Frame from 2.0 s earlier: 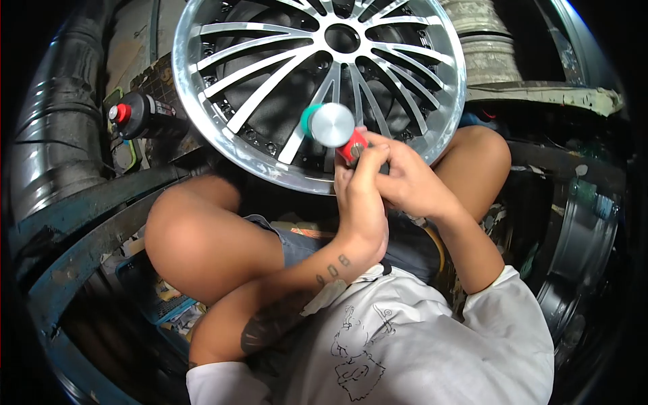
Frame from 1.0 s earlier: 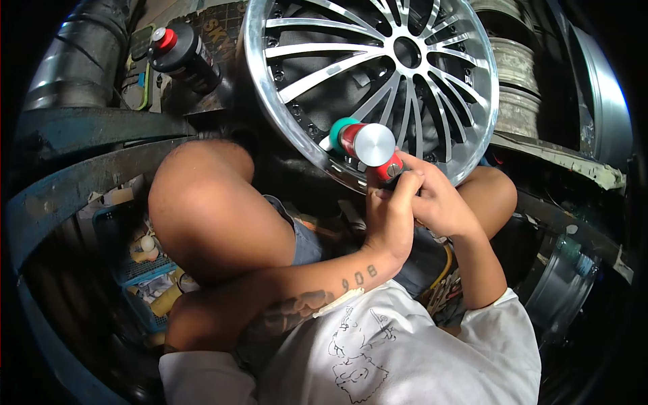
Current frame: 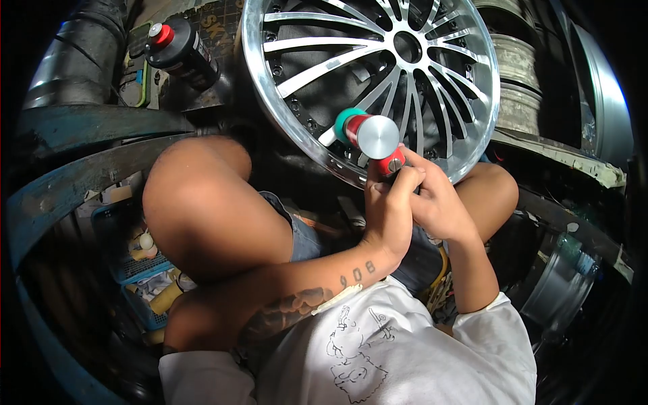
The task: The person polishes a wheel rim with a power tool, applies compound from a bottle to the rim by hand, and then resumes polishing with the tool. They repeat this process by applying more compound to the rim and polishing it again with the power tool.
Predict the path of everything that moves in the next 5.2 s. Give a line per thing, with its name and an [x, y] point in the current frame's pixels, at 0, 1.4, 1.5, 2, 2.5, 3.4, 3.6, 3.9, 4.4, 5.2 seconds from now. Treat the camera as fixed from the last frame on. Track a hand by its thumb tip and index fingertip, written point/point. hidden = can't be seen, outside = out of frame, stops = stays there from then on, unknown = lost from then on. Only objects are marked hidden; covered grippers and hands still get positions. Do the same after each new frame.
red air polisher with green pad: [379, 145] [384, 141] [381, 147] [385, 141] [385, 142] [402, 133] [381, 149] [381, 149] [370, 155] [357, 162]
left hand: [414, 170]/[410, 150] [416, 166]/[408, 151] [417, 167]/[406, 150] [414, 160]/[415, 151] [416, 163]/[415, 150] [431, 161]/[424, 144] [420, 165]/[418, 154] [418, 166]/[411, 149] [412, 168]/[407, 149] [409, 169]/[387, 142]
right hand: [391, 193]/[378, 165] [395, 187]/[387, 153] [393, 189]/[385, 154] [395, 185]/[387, 148] [396, 186]/[388, 156] [401, 180]/[386, 155] [399, 190]/[390, 163] [397, 192]/[390, 164] [392, 194]/[386, 167] [397, 198]/[387, 168]

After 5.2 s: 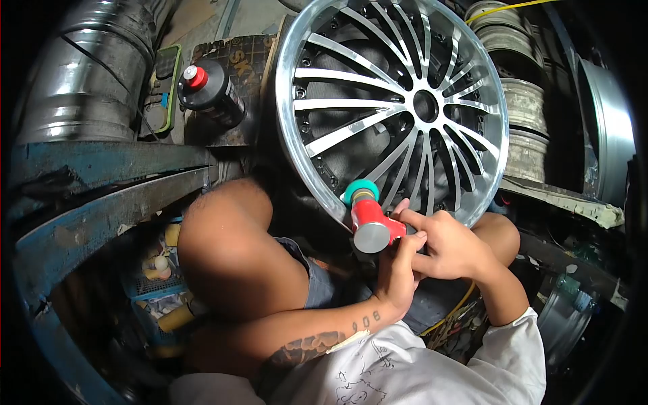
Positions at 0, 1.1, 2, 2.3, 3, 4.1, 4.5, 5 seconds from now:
red air polisher with green pad: [374, 223] [368, 221] [372, 221] [374, 221] [380, 218] [383, 216] [413, 194] [375, 220]
left hand: [419, 233]/[401, 202] [419, 227]/[404, 201] [417, 229]/[407, 204] [421, 230]/[408, 204] [421, 234]/[409, 209] [420, 232]/[409, 205] [439, 221]/[434, 211] [423, 235]/[411, 208]
right hand: [406, 257]/[400, 229] [404, 252]/[399, 225] [408, 254]/[402, 228] [408, 254]/[401, 226] [408, 255]/[398, 228] [405, 251]/[397, 221] [416, 238]/[412, 210] [405, 255]/[394, 226]

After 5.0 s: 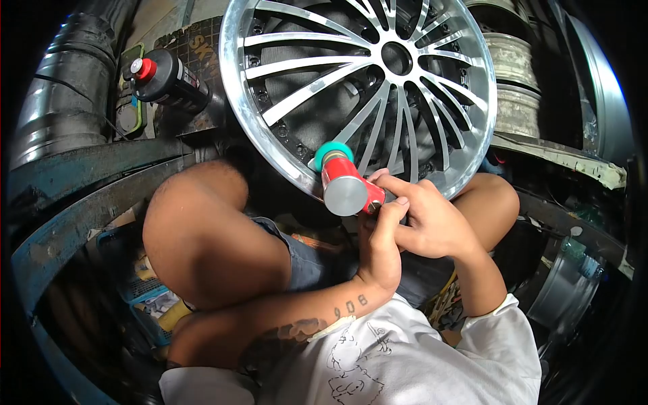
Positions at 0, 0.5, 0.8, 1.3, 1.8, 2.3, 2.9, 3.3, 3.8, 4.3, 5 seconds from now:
red air polisher with green pad: [348, 186] [379, 164] [346, 188] [355, 167] [350, 184] [392, 156] [361, 187] [354, 183] [496, 180] [548, 241] [541, 252]
left hand: [404, 198]/[390, 169] [418, 186]/[398, 163] [390, 199]/[376, 168] [403, 184]/[392, 159] [411, 193]/[402, 178] [424, 185]/[418, 177] [356, 192]/[334, 174] [421, 191]/[381, 165] [488, 257]/[474, 185] [487, 282]/[507, 258] [483, 288]/[493, 286]
right hand: [386, 223]/[371, 191] [395, 210]/[382, 175] [382, 226]/[367, 195] [381, 209]/[368, 174] [384, 227]/[370, 196] [399, 204]/[389, 175] [392, 222]/[383, 193] [387, 217]/[376, 192] [488, 220]/[471, 184] [542, 263]/[529, 236] [537, 272]/[524, 248]

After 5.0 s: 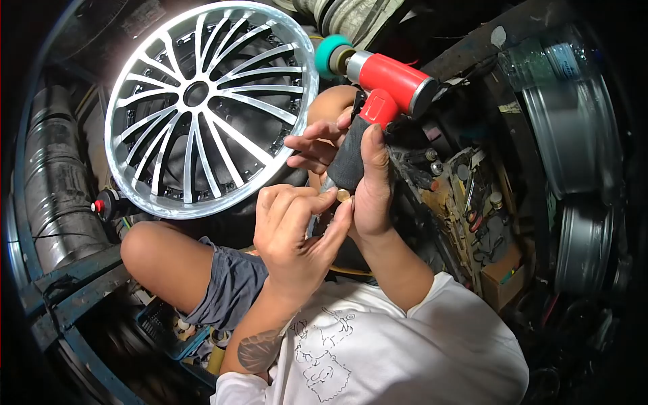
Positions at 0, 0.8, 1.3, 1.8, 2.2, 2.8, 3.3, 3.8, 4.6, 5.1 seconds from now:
red air polisher with green pad: [383, 98] [366, 102] [348, 124] [347, 131] [341, 96] [333, 99] [328, 121] [257, 224] [261, 227] [259, 220]
left hand: [342, 206]/[329, 196] [340, 207]/[321, 212] [331, 224]/[315, 224] [339, 234]/[322, 231] [338, 216]/[325, 211] [326, 220]/[309, 223] [326, 231]/[306, 235] [141, 181]/[181, 131] [188, 184]/[225, 153] [207, 187]/[228, 158]
right hand: [385, 126]/[340, 120] [368, 134]/[327, 130] [324, 180]/[307, 146] [321, 194]/[306, 147] [348, 127]/[299, 123] [326, 141]/[291, 129] [297, 183]/[287, 149] [277, 285]/[249, 228] [278, 286]/[256, 231] [277, 272]/[256, 222]

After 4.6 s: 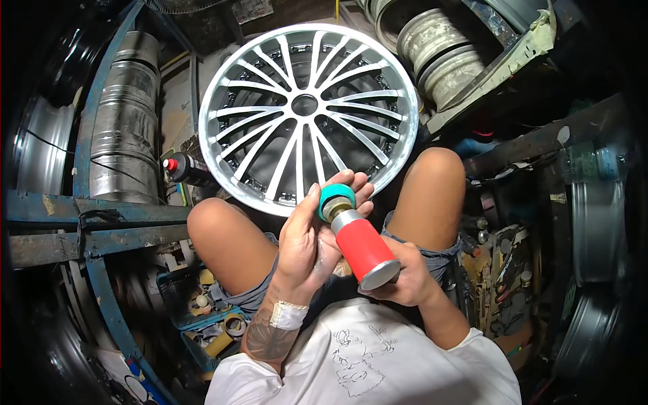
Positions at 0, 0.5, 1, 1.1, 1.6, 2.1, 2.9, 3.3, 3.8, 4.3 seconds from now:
left hand: [307, 187]/[348, 174] [330, 197]/[346, 178] [257, 181]/[304, 154] [266, 185]/[309, 158] [312, 194]/[345, 173] [320, 191]/[353, 185] [267, 182]/[296, 161] [290, 196]/[323, 181] [334, 216]/[339, 190] [304, 202]/[308, 180]
right hand: [355, 294]/[353, 245] [354, 284]/[351, 238] [359, 286]/[362, 254] [361, 288]/[363, 252] [357, 285]/[358, 251] [355, 288]/[353, 244] [359, 287]/[357, 255] [358, 290]/[356, 259] stops

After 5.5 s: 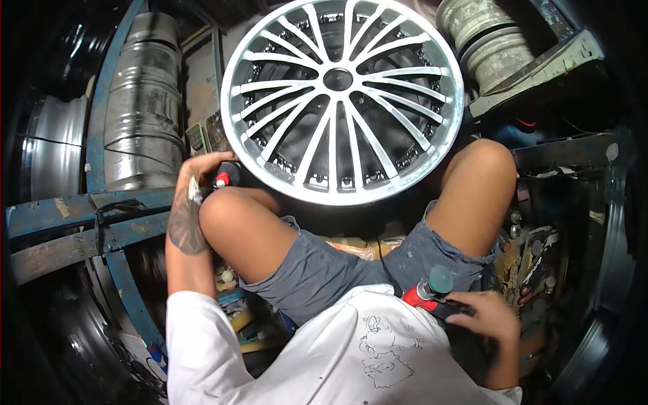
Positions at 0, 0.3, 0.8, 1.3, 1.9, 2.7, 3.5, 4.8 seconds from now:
black compound bottle with red cap: [227, 174] [203, 149] [155, 69] [209, 101] [176, 107] [181, 115] [192, 128] [236, 154]
left hand: [232, 169]/[227, 180] [183, 153]/[196, 149] [118, 96]/[156, 32] [162, 109]/[201, 70] [141, 114]/[176, 84] [145, 122]/[176, 96] [153, 130]/[172, 112] [212, 145]/[228, 143]
right hand: [451, 323]/[451, 299] [481, 252]/[482, 232] [288, 137]/[288, 43] [271, 155]/[262, 98] [273, 162]/[272, 128] [299, 124]/[260, 140] [307, 192]/[292, 166] [324, 157]/[315, 138]

